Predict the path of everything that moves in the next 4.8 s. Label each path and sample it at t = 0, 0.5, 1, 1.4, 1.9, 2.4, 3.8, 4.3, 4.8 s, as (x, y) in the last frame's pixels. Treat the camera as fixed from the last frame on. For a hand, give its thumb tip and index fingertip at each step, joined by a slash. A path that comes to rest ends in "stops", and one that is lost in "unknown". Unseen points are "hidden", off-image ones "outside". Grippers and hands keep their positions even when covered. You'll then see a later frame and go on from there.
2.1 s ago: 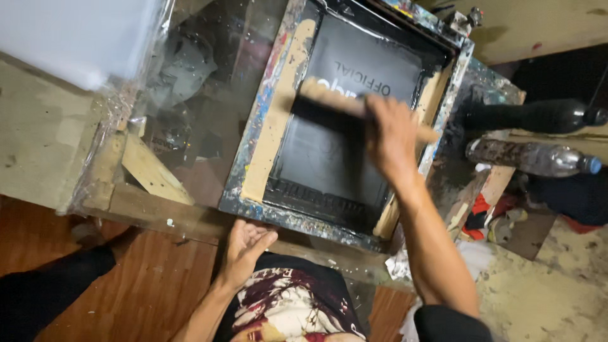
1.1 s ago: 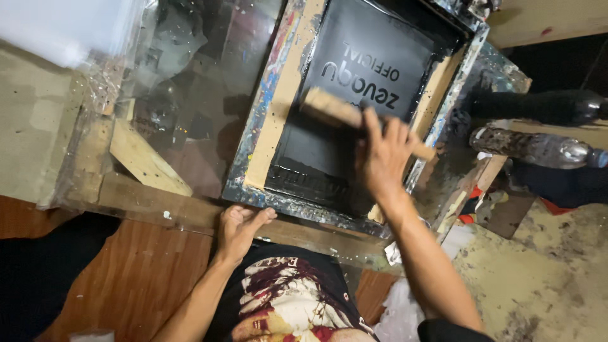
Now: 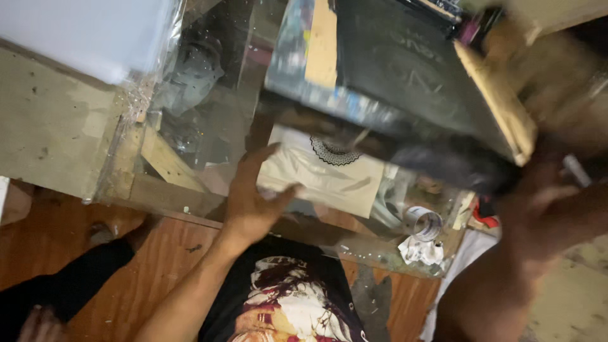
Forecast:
wooden squeegee: (532, 85) (506, 107) (479, 129) (457, 148) (360, 183) (385, 39) (384, 37) (463, 150) hidden
paint-splattered screen printing frame: (399, 85) (430, 74) (413, 82) (380, 94) (359, 103) (353, 107) (353, 107) (382, 86) (396, 83)
clear plastic bag with black logo: (334, 152) (334, 135) (329, 137) (217, 126) (172, 193) (172, 193) hidden hidden hidden
left hand: (297, 187)/(277, 149) (274, 171)/(273, 168) (246, 169)/(247, 159) (134, 181)/(88, 171) (286, 231)/(260, 205) (281, 216)/(259, 221) (280, 207)/(270, 212) (320, 218)/(308, 167) (272, 173)/(265, 165)
right hand: (515, 132)/(565, 142) outside/(578, 115) (592, 108)/outside (493, 182)/(520, 172) (369, 198)/(363, 171) (384, 53)/(387, 22) (386, 56)/(385, 16) (498, 166)/(524, 157) unknown

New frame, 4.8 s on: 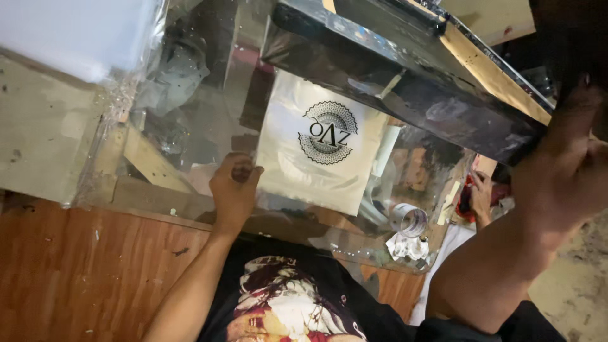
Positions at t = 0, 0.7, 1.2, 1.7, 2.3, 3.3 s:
wooden squeegee: hidden hidden (437, 136) (375, 153) (366, 51) (348, 119)
paint-splattered screen printing frame: (383, 79) (399, 76) (364, 92) (345, 106) (341, 106) (340, 100)
clear plastic bag with black logo: (325, 128) (300, 133) (136, 130) (130, 128) (130, 128) hidden
left hand: (260, 171)/(253, 163) (220, 156)/(214, 153) (19, 181)/outside (281, 232)/(262, 222) (277, 226)/(252, 224) (271, 209)/(267, 213)

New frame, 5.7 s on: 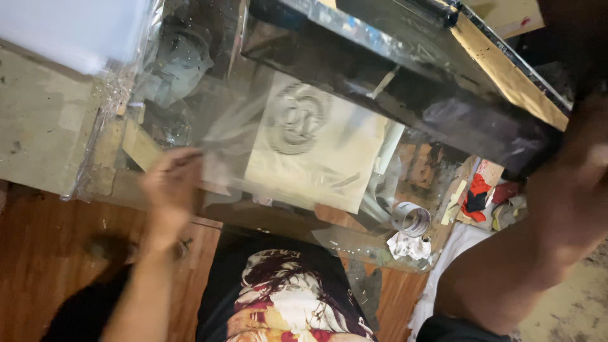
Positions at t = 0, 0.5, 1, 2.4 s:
wooden squeegee: hidden (460, 140) (359, 188) (350, 132)
paint-splattered screen printing frame: (409, 66) (373, 90) (349, 97) (348, 100)
clear plastic bag with black logo: (290, 119) (166, 111) stops
left hand: (201, 162)/(199, 151) (69, 190)/(14, 175) (282, 234)/(259, 217) (270, 211)/(263, 204)
right hand: (584, 116)/(597, 107) (495, 175)/(525, 164) (367, 198)/(361, 174) (347, 150)/(346, 120)

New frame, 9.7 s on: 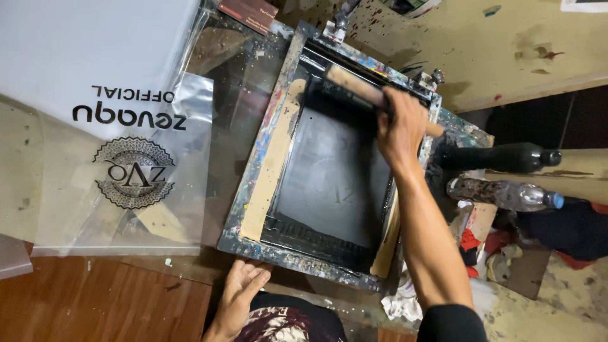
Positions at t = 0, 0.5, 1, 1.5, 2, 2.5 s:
wooden squeegee: (380, 101) (360, 136) (338, 229) (332, 226) (366, 112) (355, 208)
left hand: (265, 273)/(257, 272) (265, 271)/(247, 277) (260, 259)/(253, 247) (264, 257)/(260, 256) (264, 260)/(240, 282) (257, 275)/(265, 266)
right hand: (380, 118)/(384, 93) (358, 144)/(357, 132) (339, 242)/(335, 221) (327, 232)/(328, 210) (359, 130)/(368, 97) (377, 221)/(370, 195)

